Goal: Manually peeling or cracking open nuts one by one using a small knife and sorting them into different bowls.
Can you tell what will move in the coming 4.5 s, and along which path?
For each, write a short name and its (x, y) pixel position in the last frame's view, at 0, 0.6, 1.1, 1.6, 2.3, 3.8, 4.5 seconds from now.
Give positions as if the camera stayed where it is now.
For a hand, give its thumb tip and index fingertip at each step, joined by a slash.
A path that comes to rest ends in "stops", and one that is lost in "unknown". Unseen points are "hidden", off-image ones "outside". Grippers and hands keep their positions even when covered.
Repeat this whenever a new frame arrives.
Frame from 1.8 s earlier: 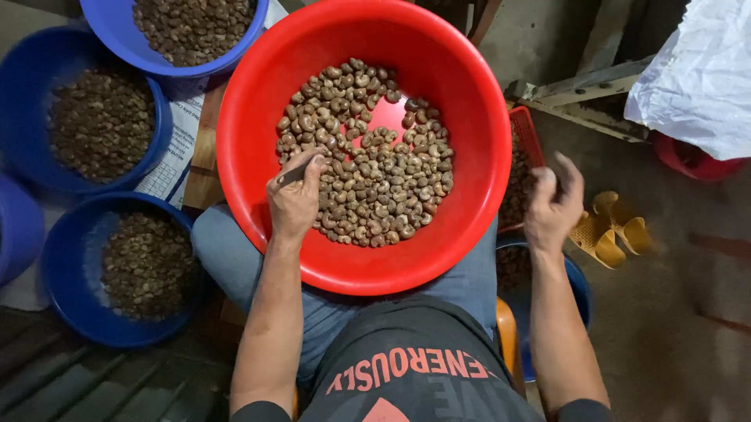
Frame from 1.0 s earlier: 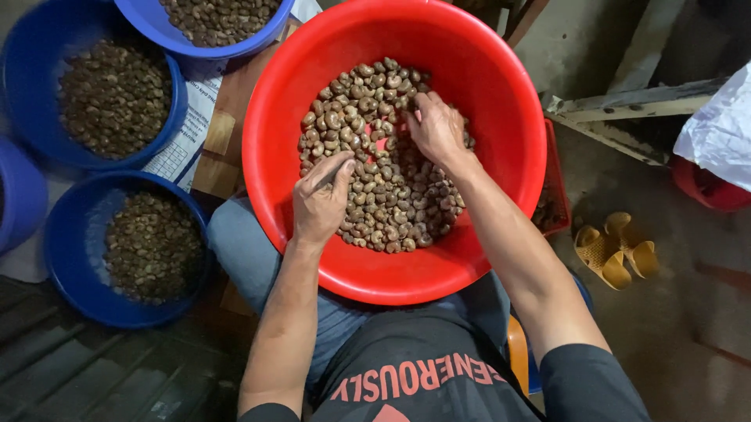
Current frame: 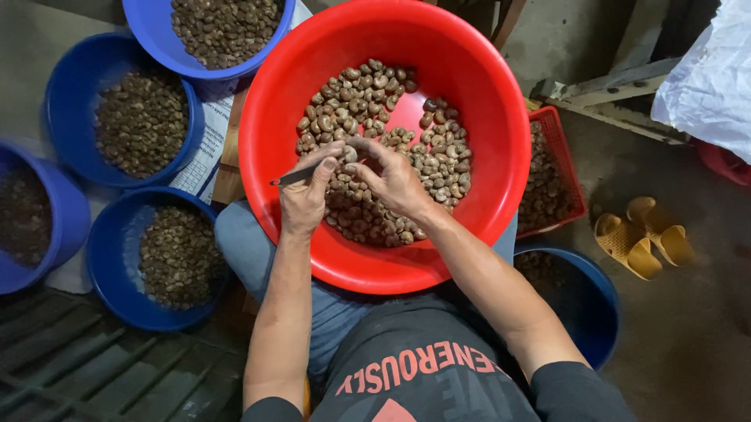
right hand: (351, 164)/(350, 138) (351, 164)/(351, 135) (351, 167)/(353, 135) (351, 166)/(352, 139) (352, 164)/(348, 139) (560, 236)/(570, 232) (387, 136)/(389, 119)

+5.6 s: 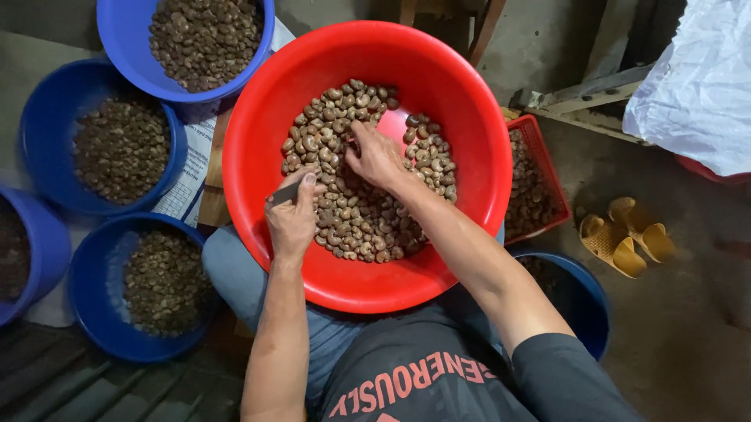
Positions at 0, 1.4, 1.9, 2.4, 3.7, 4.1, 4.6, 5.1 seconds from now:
left hand: (310, 177)/(314, 172) (318, 180)/(326, 172) (321, 181)/(328, 174) (323, 185)/(331, 175) (320, 180)/(328, 173) (320, 180)/(326, 171) (312, 180)/(322, 171) (324, 182)/(329, 171)
right hand: (350, 150)/(355, 135) (340, 183)/(335, 159) (342, 182)/(336, 159) (348, 177)/(333, 158) (342, 185)/(335, 163) (342, 187)/(335, 165) (339, 178)/(334, 166) (340, 178)/(336, 168)

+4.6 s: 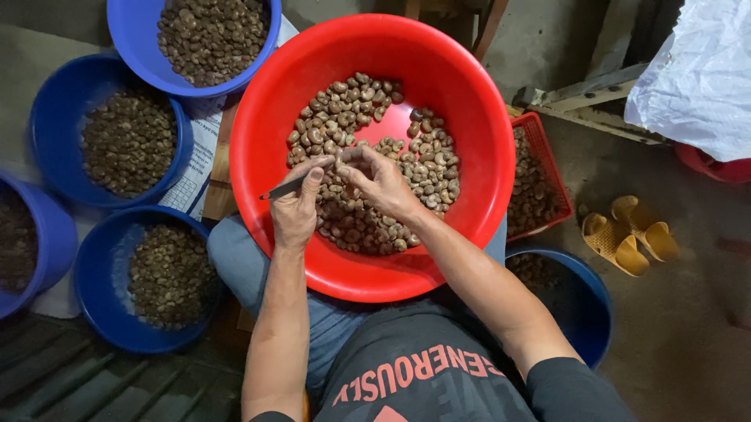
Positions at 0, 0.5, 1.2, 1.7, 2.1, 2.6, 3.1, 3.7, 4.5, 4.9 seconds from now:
small dark knife: (290, 186) (296, 190) (287, 187) (293, 185) (298, 184) (307, 188) (314, 190) (284, 187) (290, 186) (293, 187)
left hand: (316, 168)/(326, 161) (328, 171)/(333, 160) (315, 167)/(324, 159) (319, 168)/(324, 161) (323, 168)/(326, 161) (327, 172)/(329, 167) (333, 176)/(334, 170) (311, 168)/(321, 157) (317, 169)/(327, 159) (323, 170)/(329, 160)
right hand: (343, 168)/(337, 156) (344, 168)/(340, 159) (355, 159)/(349, 147) (558, 200)/(567, 201) (540, 268)/(551, 270) (441, 128)/(439, 114) (405, 120)/(400, 98) (346, 161)/(343, 141) (332, 174)/(338, 152) (334, 171)/(340, 150)

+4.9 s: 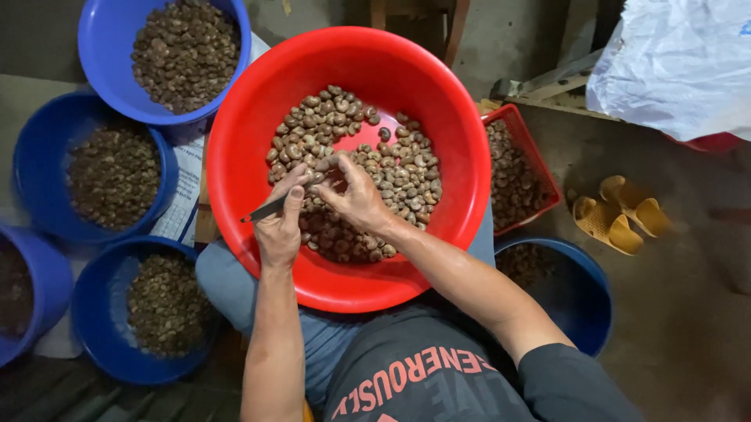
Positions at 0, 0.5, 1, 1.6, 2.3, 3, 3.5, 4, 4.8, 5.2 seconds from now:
small dark knife: (272, 206) (276, 203) (272, 204) (264, 205) (262, 206) (263, 209) (259, 205) (252, 202) (262, 200) (269, 200)
left hand: (300, 187)/(306, 176) (305, 185)/(310, 173) (302, 184)/(306, 173) (293, 183)/(299, 172) (289, 186)/(297, 173) (291, 185)/(297, 174) (285, 184)/(291, 171) (278, 181)/(283, 173) (286, 182)/(292, 175) (291, 182)/(296, 177)
right hand: (314, 186)/(318, 164) (317, 181)/(320, 161) (314, 185)/(318, 167) (313, 187)/(313, 167) (318, 180)/(311, 162) (320, 182)/(310, 163) (318, 184)/(309, 164) (481, 153)/(500, 133) (545, 216)/(553, 216) (369, 129)/(367, 105)

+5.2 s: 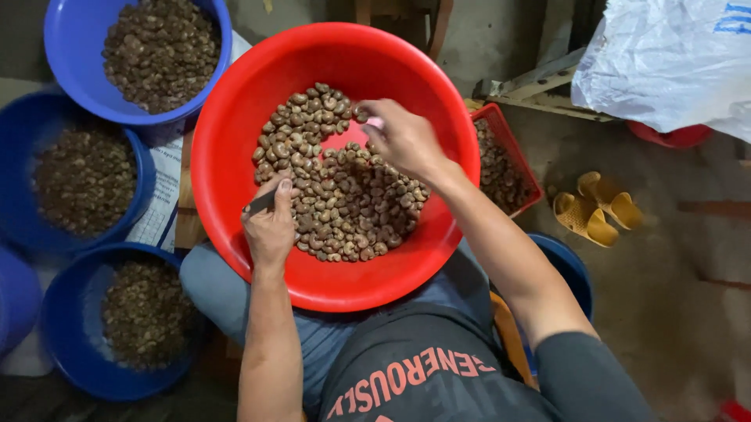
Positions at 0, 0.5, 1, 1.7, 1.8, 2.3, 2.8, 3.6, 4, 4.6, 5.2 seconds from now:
right hand: (363, 128)/(361, 103) (357, 133)/(355, 120) (309, 180)/(302, 163) (308, 173)/(307, 160) (303, 177)/(301, 160) (313, 168)/(312, 156) (310, 173)/(304, 150) (304, 187)/(297, 158) (305, 186)/(295, 157) (310, 177)/(296, 154) (306, 185)/(295, 159)

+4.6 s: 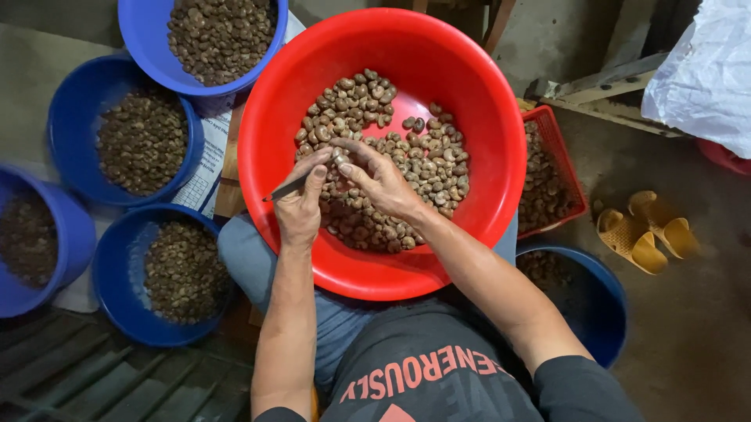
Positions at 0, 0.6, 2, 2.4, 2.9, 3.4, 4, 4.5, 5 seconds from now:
small dark knife: (291, 186) (296, 186) (284, 188) (287, 189) (281, 184) (290, 181) (306, 186) (314, 184) (301, 188)
brown cashew nut: hidden hidden hidden hidden hidden hidden hidden (361, 137) (347, 161)
right hand: (345, 165)/(333, 139) (340, 171)/(332, 145) (341, 168)/(338, 160) (341, 166)/(338, 158) (510, 154)/(523, 145) (561, 251)/(568, 253) (363, 121)/(366, 83) (383, 149)/(371, 140) (353, 173)/(346, 146)

